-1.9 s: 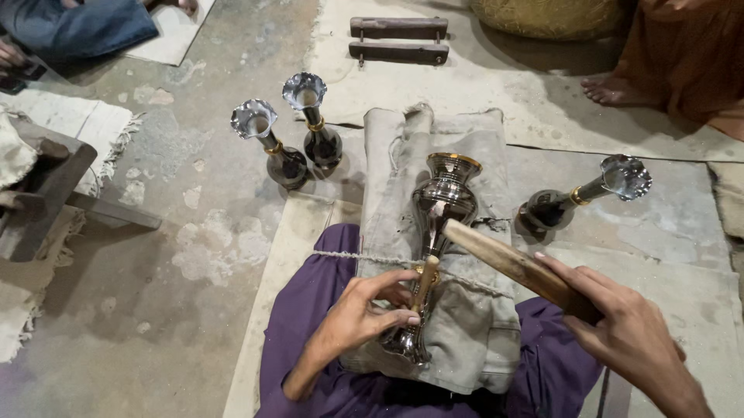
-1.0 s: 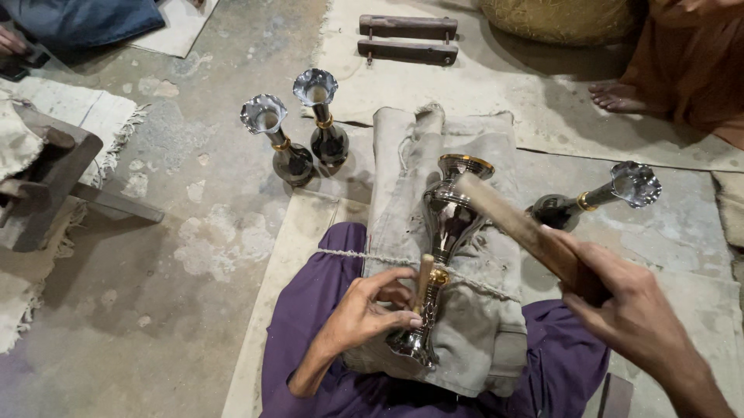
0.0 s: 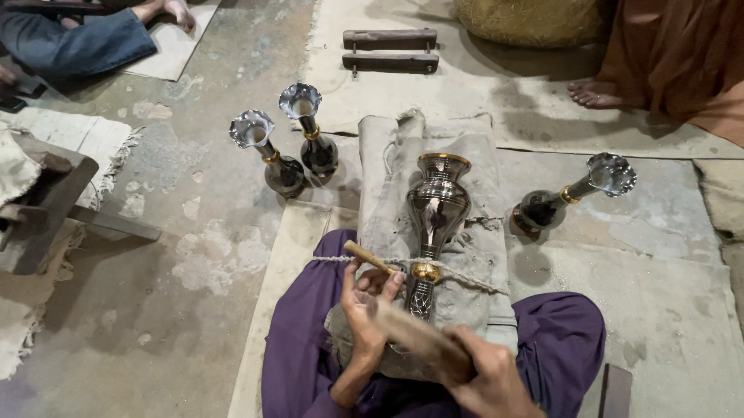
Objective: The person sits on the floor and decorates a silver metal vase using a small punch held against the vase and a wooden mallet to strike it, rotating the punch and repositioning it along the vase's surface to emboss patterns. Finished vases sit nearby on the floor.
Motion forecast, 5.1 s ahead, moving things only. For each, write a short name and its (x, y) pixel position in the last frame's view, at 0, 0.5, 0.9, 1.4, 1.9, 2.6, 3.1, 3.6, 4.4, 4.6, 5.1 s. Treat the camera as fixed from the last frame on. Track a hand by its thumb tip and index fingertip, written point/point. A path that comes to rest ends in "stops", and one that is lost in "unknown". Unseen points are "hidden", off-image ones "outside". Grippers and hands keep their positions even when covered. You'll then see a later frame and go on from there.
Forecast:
long wooden mallet: (430, 345) (540, 286) (520, 258) (551, 286) (552, 287) (530, 253) (542, 252) (543, 271) (557, 282) (562, 291) (547, 259)
small punch: (372, 260) (417, 289) (424, 291) (431, 295) (425, 290) (419, 288) (425, 293) stops
left hand: (391, 276)/(370, 252) (419, 320)/(413, 278) (420, 322)/(416, 279) (423, 321)/(428, 280) (422, 322)/(422, 278) (423, 321)/(413, 278) (423, 323)/(420, 279) (425, 323)/(421, 277) (425, 329)/(423, 283) (423, 327)/(421, 281) (417, 324)/(423, 283)
right hand: (439, 373)/(445, 327) (481, 332)/(490, 314) (529, 304)/(534, 247) (560, 313)/(541, 256) (568, 319)/(548, 259) (554, 292)/(526, 234) (562, 295)/(547, 237) (574, 315)/(546, 257) (567, 308)/(544, 251) (577, 319)/(546, 265) (568, 291)/(542, 234)

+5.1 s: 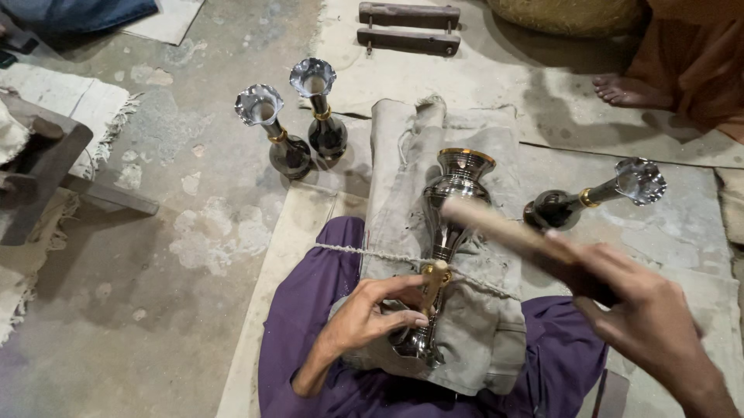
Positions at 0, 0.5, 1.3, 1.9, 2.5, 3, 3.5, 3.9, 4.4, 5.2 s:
long wooden mallet: (556, 262) (559, 259) (559, 291) (569, 304) (523, 251) (494, 253) (550, 279) (555, 248) (572, 244) (580, 230)
small punch: (431, 291) (425, 288) (443, 294) (428, 281) (402, 239) (389, 240) (420, 199) (464, 219) (471, 227) (454, 214)
white twisted rope: (412, 260) (412, 260) (412, 260) (412, 260) (422, 256) (420, 272) (420, 285) stops
left hand: (418, 318)/(427, 278) (415, 317)/(418, 273) (434, 322)/(440, 280) (421, 305)/(428, 264) (389, 273)/(402, 236) (382, 270)/(390, 231) (424, 233)/(421, 192) (439, 240)/(461, 206) (443, 246)/(475, 216) (439, 240)/(449, 202)
right hand: (575, 296)/(554, 236) (578, 295)/(558, 234) (562, 326)/(547, 269) (572, 331)/(564, 275) (492, 303)/(496, 279) (476, 300)/(468, 270) (473, 310)/(485, 302) (541, 291)/(567, 246) (574, 285)/(595, 233) (598, 264)/(575, 212)

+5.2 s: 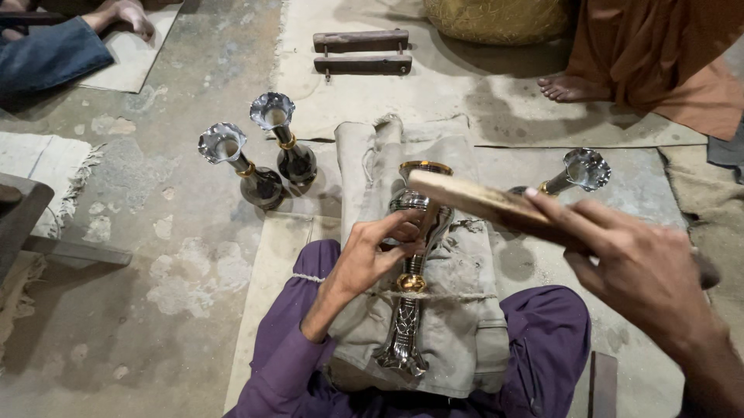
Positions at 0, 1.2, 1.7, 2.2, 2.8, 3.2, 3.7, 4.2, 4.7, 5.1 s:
long wooden mallet: (546, 221) (541, 207) (532, 196) (536, 218) (521, 273) (506, 258) (517, 268) (548, 243) (469, 154) (442, 132)
small punch: (428, 222) (405, 219) (414, 221) (435, 227) (452, 236) (458, 243) (457, 245) (446, 235) (395, 273) (381, 271)
left hand: (417, 249)/(422, 211) (418, 244)/(399, 210) (419, 247)/(411, 211) (422, 252)/(433, 216) (425, 258)/(452, 232) (418, 256)/(449, 231) (415, 252)/(451, 233) (423, 255)/(442, 224) (410, 300)/(400, 270) (404, 293)/(386, 263)
right hand: (568, 250)/(539, 204) (550, 218)/(518, 181) (536, 218)/(505, 174) (549, 242)/(546, 194) (529, 297)/(541, 257) (512, 295)/(521, 251) (525, 296)/(542, 261) (534, 273)/(549, 234) (454, 191)/(468, 152) (424, 169)/(443, 142)

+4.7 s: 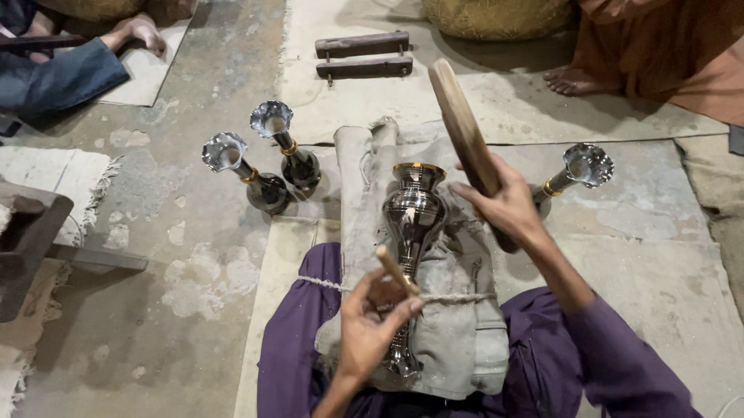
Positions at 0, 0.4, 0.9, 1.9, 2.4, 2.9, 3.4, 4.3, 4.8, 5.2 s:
long wooden mallet: (471, 153) (443, 131) (536, 194) (509, 177) (520, 184) (551, 215) (533, 258) (535, 287) (507, 264) (555, 258)
small punch: (398, 274) (384, 272) (394, 218) (404, 223) (418, 220) (444, 230) (451, 238) (446, 251) (459, 241) (456, 238)
left hand: (413, 301)/(403, 271) (407, 294)/(389, 264) (411, 243)/(393, 214) (419, 245)/(399, 213) (420, 248)/(412, 209) (426, 255)/(440, 216) (427, 262)/(455, 226) (418, 262)/(452, 243) (436, 260)/(461, 231) (427, 258)/(454, 227)
right hand: (456, 191)/(471, 150) (425, 170)/(444, 141) (475, 254)/(484, 247) (501, 189)/(460, 147) (542, 205)/(514, 153) (565, 259)/(560, 204) (557, 289)/(565, 240) (552, 307)/(561, 270) (520, 302)/(524, 255) (550, 300)/(560, 252)

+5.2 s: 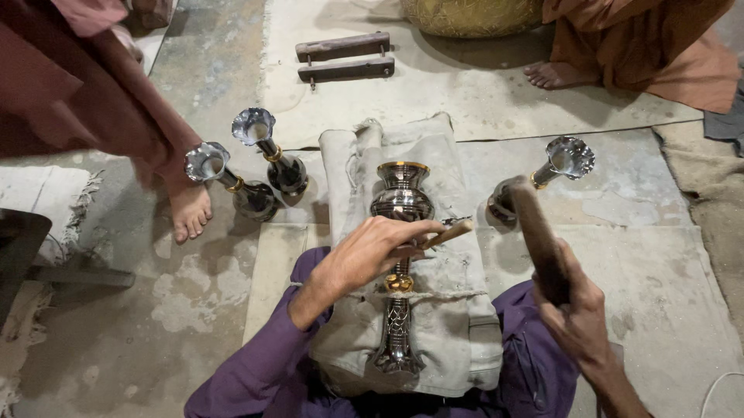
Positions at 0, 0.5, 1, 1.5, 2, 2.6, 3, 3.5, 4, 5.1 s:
long wooden mallet: (544, 250) (530, 241) (520, 211) (520, 202) (521, 210) (521, 262) (526, 302) (410, 365) (442, 344) (530, 249)
small punch: (446, 236) (428, 224) (400, 226) (402, 227) (425, 224) (452, 234) (458, 249) (367, 272) (359, 253) (444, 239)
left hand: (418, 256)/(444, 224) (411, 249)/(421, 214) (408, 248)/(392, 214) (408, 245)/(396, 210) (406, 247)/(420, 211) (416, 248)/(445, 224) (421, 247)/(458, 233) (389, 297)/(364, 265) (378, 272)/(362, 246) (414, 255)/(448, 227)
right hand: (542, 291)/(548, 243) (545, 264)/(540, 213) (527, 231)/(505, 189) (526, 213)/(502, 174) (534, 237)/(523, 185) (533, 294)/(547, 249) (517, 316)/(530, 281) (431, 386)/(433, 354) (473, 373)/(456, 334) (555, 268)/(555, 232)

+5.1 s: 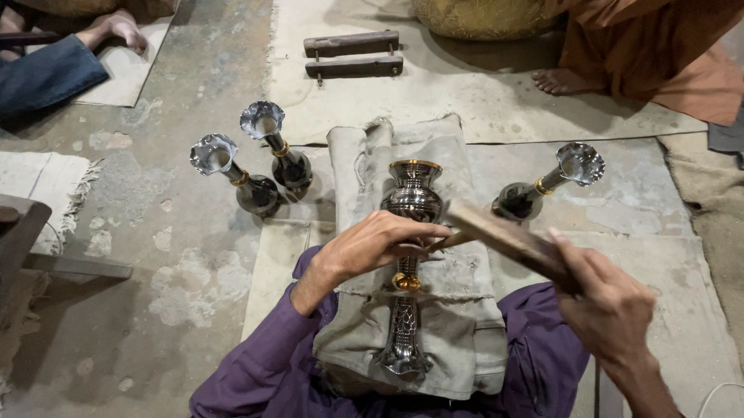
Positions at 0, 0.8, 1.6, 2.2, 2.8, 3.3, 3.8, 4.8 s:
long wooden mallet: (532, 254) (551, 221) (536, 201) (508, 179) (500, 174) (529, 206) (519, 243) (521, 246)
small punch: (449, 242) (431, 228) (397, 220) (396, 221) (408, 218) (441, 220) (450, 232) (457, 232)
left hand: (418, 256)/(453, 229) (415, 248)/(431, 213) (414, 241)/(392, 210) (414, 241)/(396, 209) (417, 241)/(408, 206) (423, 249)/(435, 210) (430, 258)/(448, 222) (429, 249)/(454, 220)
right hand: (557, 274)/(559, 239) (565, 255)/(568, 201) (551, 217)/(517, 181) (503, 200)/(470, 153) (526, 197)/(513, 151) (539, 246)/(538, 189) (541, 283)/(543, 248) (529, 286)/(539, 247)

